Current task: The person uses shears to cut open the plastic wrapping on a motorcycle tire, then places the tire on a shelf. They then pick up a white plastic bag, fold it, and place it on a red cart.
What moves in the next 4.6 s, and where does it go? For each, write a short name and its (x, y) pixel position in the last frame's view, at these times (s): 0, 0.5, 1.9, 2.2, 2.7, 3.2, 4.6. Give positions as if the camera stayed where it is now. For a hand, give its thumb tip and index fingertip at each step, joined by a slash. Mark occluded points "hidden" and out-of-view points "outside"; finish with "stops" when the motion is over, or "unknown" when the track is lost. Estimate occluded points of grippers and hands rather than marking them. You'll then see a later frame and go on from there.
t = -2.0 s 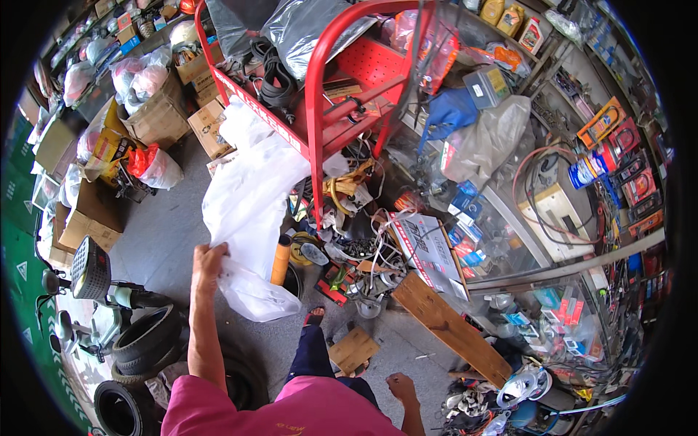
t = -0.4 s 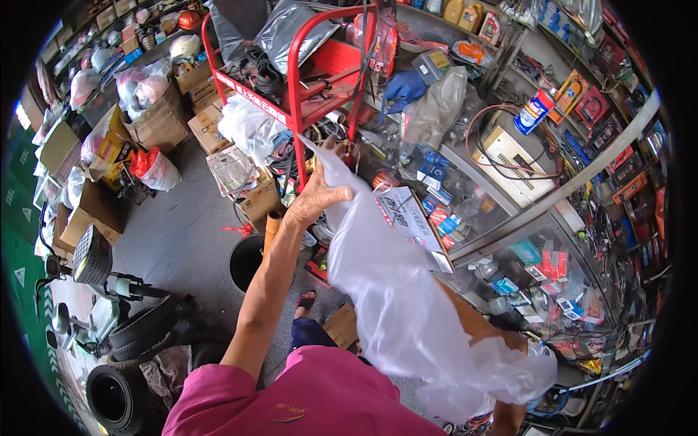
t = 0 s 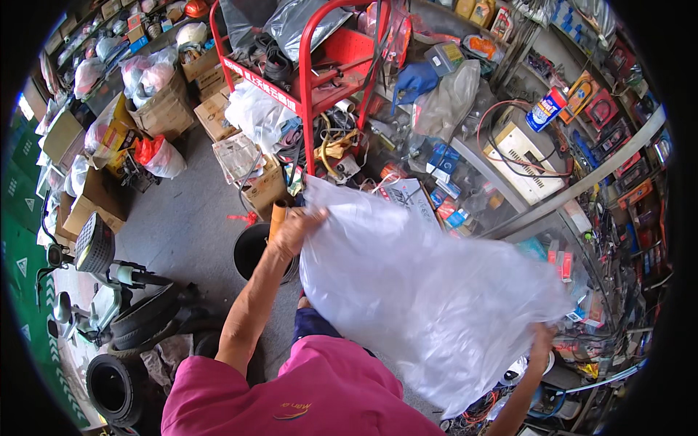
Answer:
large translucent white plastic bag: (425, 294) (362, 318) (314, 335) (248, 304) (283, 389) outside (322, 429)
left hand: (325, 216)/(326, 216) (290, 306)/(287, 311) (217, 292)/(217, 295) (128, 323)/(131, 317) (177, 351)/(174, 343) outside outside/(393, 429)
right hand: (537, 321)/(538, 315) (450, 379)/(457, 371) (458, 293)/(479, 276) (418, 352)/(452, 334) (394, 394)/(397, 387) outside (292, 357)/(292, 362)

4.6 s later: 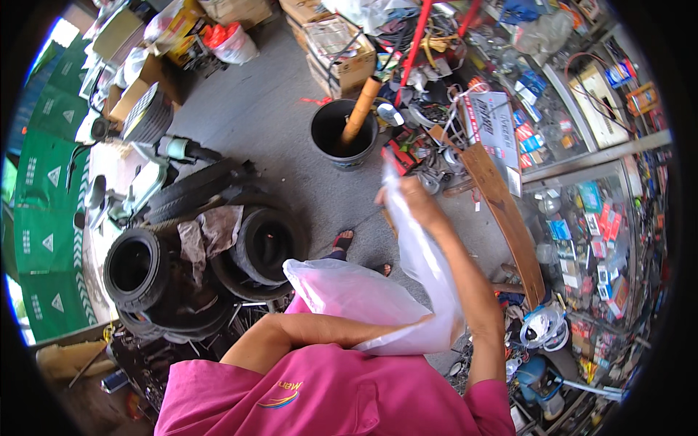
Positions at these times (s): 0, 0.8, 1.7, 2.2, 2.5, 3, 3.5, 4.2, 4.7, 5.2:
large translucent white plastic bag: (393, 305) (409, 244) (459, 211) (409, 229) (406, 200) (378, 218) (446, 270) (441, 319) (439, 334) (432, 335)
left hand: (449, 345)/(453, 328) (350, 280)/(368, 269) (443, 283)/(515, 246) (365, 213)/(406, 164) (333, 113)/(335, 107) (317, 243)/(315, 243) (452, 253)/(447, 241) (261, 267)/(277, 279) (285, 224)/(306, 226) (298, 218)/(317, 225)
right hand: (396, 194)/(392, 202) (454, 179)/(449, 186) (491, 211)/(503, 217) (473, 223)/(471, 210) (501, 164)/(496, 153) (428, 281)/(430, 279) (493, 295)/(487, 272) unknown

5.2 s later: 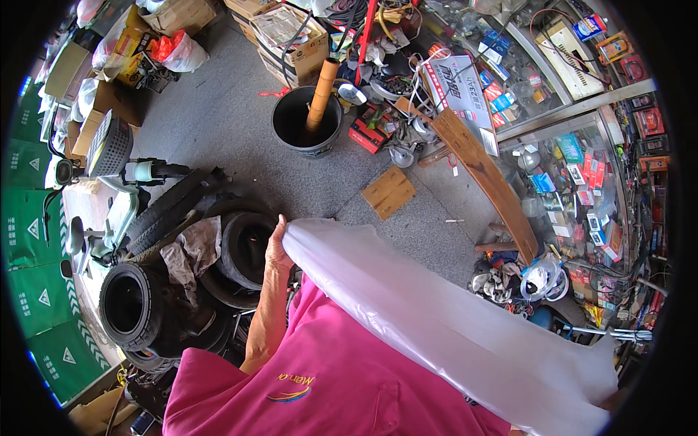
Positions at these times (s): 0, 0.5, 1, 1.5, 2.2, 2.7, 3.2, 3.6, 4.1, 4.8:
large translucent white plastic bag: (442, 322) (474, 349) (420, 289) (387, 312) (409, 298) (407, 281) (368, 279) (421, 196) (377, 192) (399, 174)
left hand: (277, 218)/(299, 221) (398, 243)/(403, 211) (419, 362)/(425, 351) (372, 334)/(383, 329) (402, 343)/(411, 319) (392, 315)/(432, 277) (333, 317)/(364, 308) (308, 175)/(299, 146) (263, 116)/(277, 108) (284, 177)/(297, 166)
right hand: (591, 421)/(594, 402) (562, 286)/(559, 284) (426, 170)/(432, 171) (354, 244)/(356, 250) (388, 214)/(389, 221) (369, 203)/(367, 208) (413, 282)/(418, 280) (478, 247)/(473, 223) (462, 212)/(452, 193) (467, 223)/(457, 216)

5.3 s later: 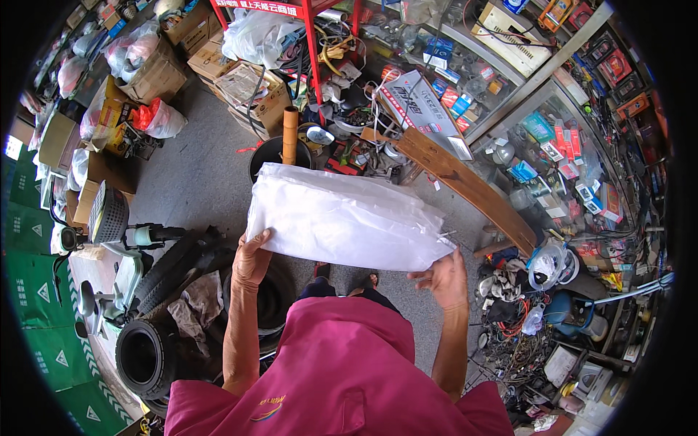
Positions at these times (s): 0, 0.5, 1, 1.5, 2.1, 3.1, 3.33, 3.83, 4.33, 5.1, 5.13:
large translucent white plastic bag: (347, 220) (346, 239) (343, 197) (365, 230) (343, 284) (330, 326) (336, 333) (338, 317) (360, 321) (352, 334) (352, 332)
left hand: (267, 230)/(270, 214) (272, 266)/(302, 251) (281, 215)/(314, 190) (341, 270)/(341, 238) (319, 274)/(329, 263) (322, 315)/(322, 272) (353, 354)/(368, 333) (355, 331)/(370, 308) (349, 354)/(366, 335) (326, 354)/(340, 343) (323, 352)/(337, 340)
right hand: (457, 248)/(431, 241) (356, 268)/(397, 165) (376, 169)/(396, 142) (390, 227)/(394, 215) (367, 278)/(369, 268) (390, 358)/(359, 342) (396, 369)/(366, 353) (337, 332)/(315, 294) (344, 288)/(358, 276) (328, 297)/(346, 305) (329, 295)/(346, 306)

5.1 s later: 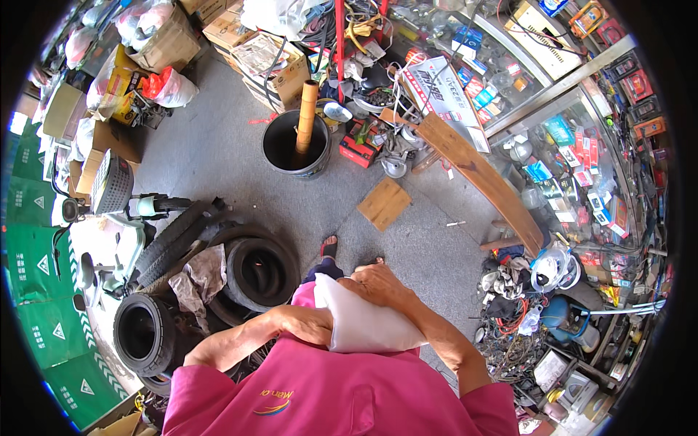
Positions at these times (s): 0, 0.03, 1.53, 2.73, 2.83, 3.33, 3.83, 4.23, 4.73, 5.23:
large translucent white plastic bag: (365, 322) (365, 320) (364, 297) (343, 300) (342, 298) (376, 265) (381, 223) (355, 216) (372, 272) (372, 298)
left hand: (337, 341)/(353, 330) (335, 339)/(350, 327) (315, 301)/(322, 293) (322, 305)/(315, 266) (316, 311)/(326, 265) (361, 232)/(360, 224) (379, 200)/(388, 202) (336, 188)/(350, 190) (402, 267)/(386, 268) (351, 305)/(365, 291)
right hand: (343, 282)/(358, 290) (344, 279)/(359, 291) (404, 320)/(402, 296) (351, 298)/(346, 279) (351, 295)/(342, 280) (390, 300)/(397, 268) (382, 258)/(380, 237) (357, 265)/(377, 253) (401, 267)/(409, 238) (406, 303)/(407, 292)

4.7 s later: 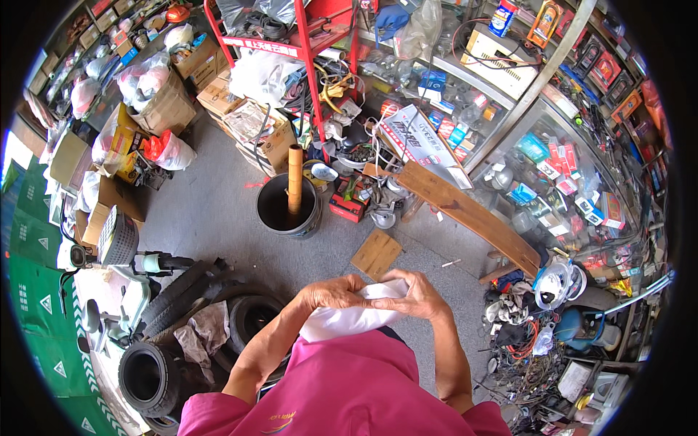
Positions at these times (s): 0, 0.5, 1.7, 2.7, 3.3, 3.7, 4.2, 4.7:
large translucent white plastic bag: (351, 313) (357, 337) (325, 265) (337, 166) (248, 168) (187, 187) (195, 171) (195, 162)
left hand: (378, 306)/(366, 308) (337, 344)/(350, 332) (299, 237)/(308, 234) (269, 182)/(278, 186) (241, 161)/(248, 165) (181, 182)/(186, 185) (191, 166)/(196, 171) (194, 157)/(197, 161)
right hand: (376, 305)/(384, 280) (390, 339)/(391, 330) (325, 274)/(328, 272) (336, 167)/(342, 175) (263, 120)/(269, 131) (276, 72)/(289, 75) (304, 76)/(308, 80) (265, 90)/(282, 84)

